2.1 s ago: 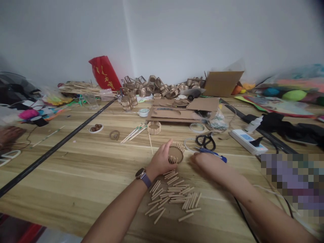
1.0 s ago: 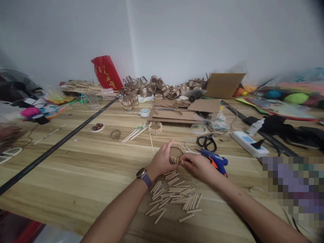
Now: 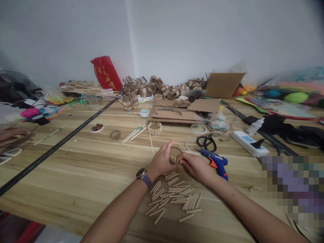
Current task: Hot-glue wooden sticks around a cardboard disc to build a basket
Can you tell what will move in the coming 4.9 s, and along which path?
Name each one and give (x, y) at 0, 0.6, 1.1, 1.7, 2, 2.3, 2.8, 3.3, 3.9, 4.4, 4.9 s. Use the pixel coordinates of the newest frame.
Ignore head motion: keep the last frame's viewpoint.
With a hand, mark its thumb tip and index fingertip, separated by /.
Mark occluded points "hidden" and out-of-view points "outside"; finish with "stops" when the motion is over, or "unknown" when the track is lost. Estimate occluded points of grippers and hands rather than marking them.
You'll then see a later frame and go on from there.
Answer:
blue hot glue gun: (217, 161) (217, 161) (217, 161) (217, 161) (215, 156) (214, 154) (208, 165) (204, 167) stops
right hand: (182, 161)/(180, 164) (182, 161)/(180, 164) (183, 160)/(178, 156) (212, 166)/(225, 172) (213, 162)/(218, 164) (208, 163)/(207, 161) (197, 171)/(202, 177) (195, 173)/(189, 167) stops

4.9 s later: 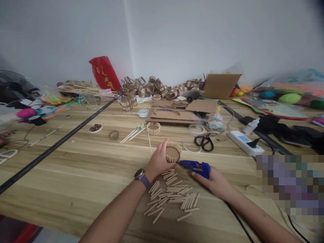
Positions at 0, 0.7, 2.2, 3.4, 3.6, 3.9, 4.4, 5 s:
blue hot glue gun: (199, 167) (199, 168) (214, 159) stops
short wooden stick: hidden hidden hidden (185, 164) (182, 162) (179, 162) (177, 161) (177, 161)
right hand: (191, 173)/(186, 168) (191, 173)/(186, 169) (216, 155)/(216, 149) (189, 168)/(184, 171) (185, 162)/(183, 165) (182, 162)/(179, 166) (180, 162)/(178, 165) (179, 161)/(177, 165)

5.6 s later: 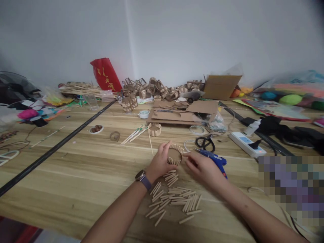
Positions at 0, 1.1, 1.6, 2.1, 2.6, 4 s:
blue hot glue gun: (216, 160) hidden (211, 155) (207, 164) (202, 167) (201, 168)
left hand: (178, 168)/(171, 141) (175, 166)/(170, 140) (173, 164)/(170, 141) stops

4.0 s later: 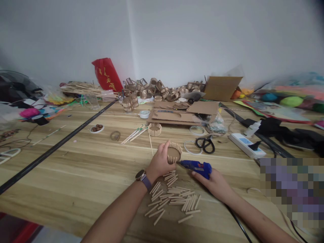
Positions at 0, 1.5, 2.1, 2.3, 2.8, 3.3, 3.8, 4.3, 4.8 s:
blue hot glue gun: (200, 168) (216, 162) stops
short wooden stick: hidden hidden hidden hidden hidden (184, 162) (180, 162) (179, 163) (177, 163)
right hand: (192, 171)/(188, 169) (213, 158)/(212, 152) (190, 187)/(187, 193) (190, 185)/(184, 190) (189, 176)/(176, 175) (186, 161)/(182, 164) (183, 162)/(180, 165) (180, 161)/(178, 163) (180, 161)/(177, 163)

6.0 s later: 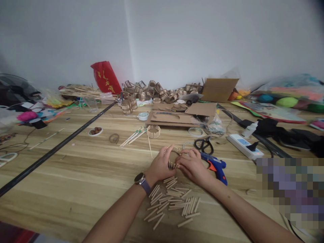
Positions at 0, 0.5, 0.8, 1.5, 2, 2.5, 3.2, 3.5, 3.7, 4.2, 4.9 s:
blue hot glue gun: (216, 163) (216, 163) (216, 163) (216, 163) (216, 164) (219, 160) (204, 171) (202, 171) stops
right hand: (179, 164)/(177, 167) (179, 164)/(177, 167) (179, 164)/(177, 167) (193, 159)/(193, 161) (213, 170)/(222, 175) (210, 165)/(208, 166) (194, 176)/(190, 171) (192, 176)/(188, 171) stops

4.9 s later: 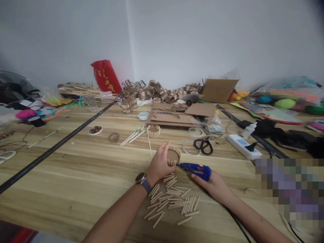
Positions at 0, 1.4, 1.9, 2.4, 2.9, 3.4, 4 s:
blue hot glue gun: (200, 171) (215, 161) stops
right hand: (191, 174)/(187, 170) (214, 157)/(217, 152) (182, 186)/(179, 190) (181, 180)/(175, 181) (181, 177)/(176, 177) (182, 176)/(177, 177) (188, 172)/(186, 178)

